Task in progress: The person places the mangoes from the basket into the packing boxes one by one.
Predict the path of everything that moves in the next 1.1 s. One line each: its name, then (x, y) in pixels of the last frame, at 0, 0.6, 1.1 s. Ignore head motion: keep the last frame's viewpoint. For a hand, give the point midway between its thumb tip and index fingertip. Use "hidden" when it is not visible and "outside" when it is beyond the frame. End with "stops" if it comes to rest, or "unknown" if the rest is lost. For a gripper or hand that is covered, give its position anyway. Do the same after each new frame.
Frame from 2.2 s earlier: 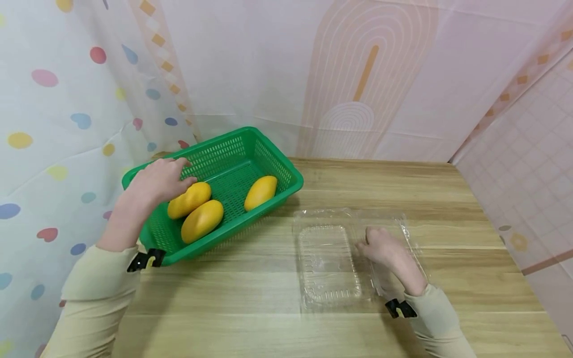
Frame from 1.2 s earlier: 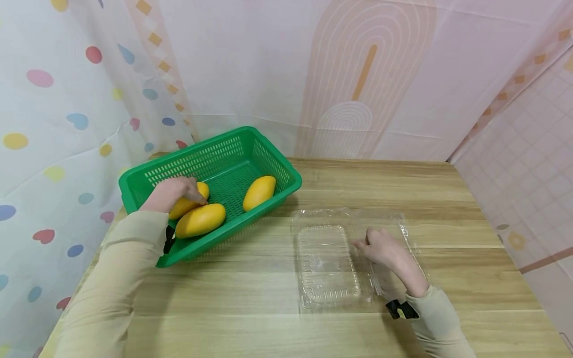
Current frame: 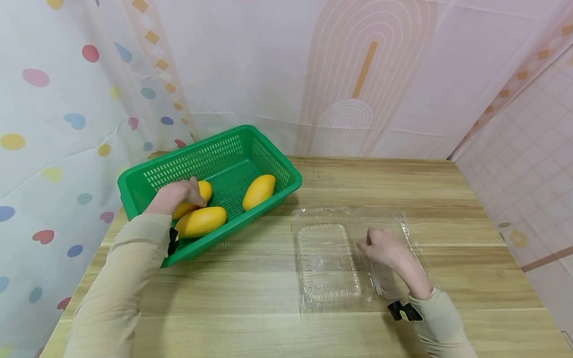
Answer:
yellow mango: (192, 198) (198, 186) (213, 174)
left hand: (188, 191) (192, 180) (206, 171)
right hand: (348, 245) (345, 231) (343, 231)

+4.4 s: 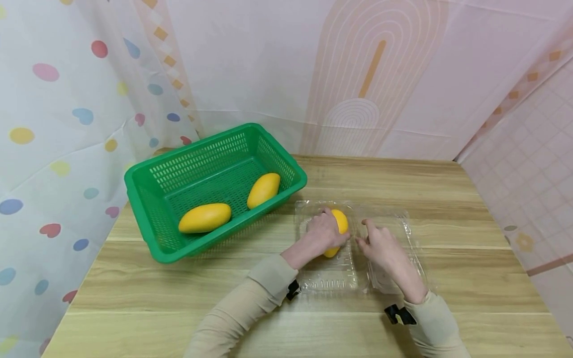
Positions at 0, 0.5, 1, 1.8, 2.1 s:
left hand: (324, 224) (325, 223) (324, 223) (304, 190) (278, 171)

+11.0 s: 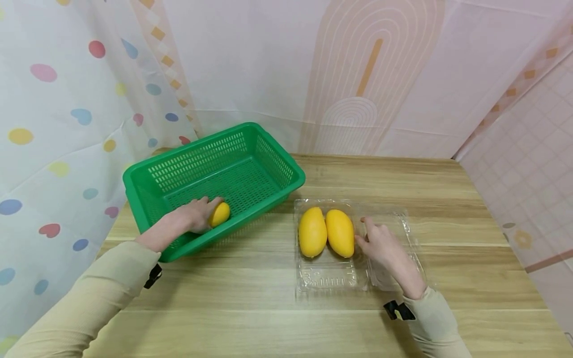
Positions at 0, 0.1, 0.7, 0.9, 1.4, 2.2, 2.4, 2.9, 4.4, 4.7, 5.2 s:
yellow mango: (208, 216) (208, 216) (207, 216) (206, 214) (212, 206) (238, 198) (247, 200) (276, 211) (331, 260) (332, 264) (332, 267)
left hand: (207, 212) (207, 213) (206, 213) (206, 212) (211, 205) (235, 197) (246, 198) (274, 211) (327, 260) (330, 265) (330, 266)

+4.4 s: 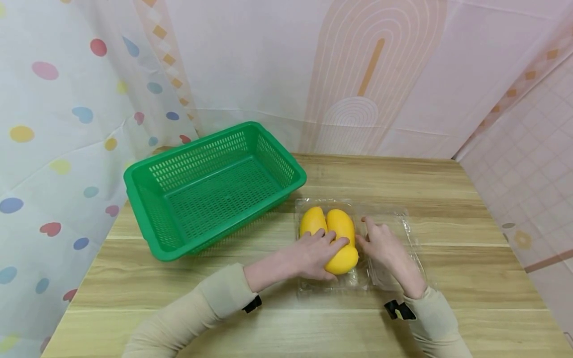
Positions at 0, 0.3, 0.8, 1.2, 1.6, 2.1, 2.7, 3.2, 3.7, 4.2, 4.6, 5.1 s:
yellow mango: (332, 260) (333, 263) (333, 266) (333, 268) stops
left hand: (328, 259) (331, 264) (331, 266) (332, 265) (334, 266) (331, 262) (300, 228) (284, 222) (286, 228) (286, 234) stops
right hand: (346, 228) (346, 227) (345, 227) (346, 227) (346, 227) (346, 227) (346, 227) (345, 227) (374, 219) (400, 234) (400, 244) (407, 243)

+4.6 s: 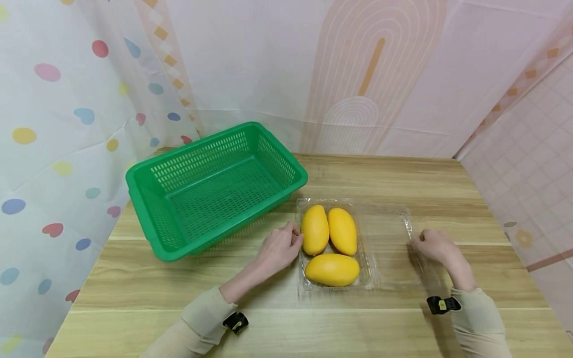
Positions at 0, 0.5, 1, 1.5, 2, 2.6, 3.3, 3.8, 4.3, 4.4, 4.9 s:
clear plastic clamshell box: (360, 247) (361, 246) (363, 245) (366, 242) (361, 241) (345, 240) (340, 243) (337, 245) stops
right hand: (401, 244) (409, 242) (419, 234) (416, 219) (400, 207) (362, 206) (346, 220) (350, 219) (340, 223) stops

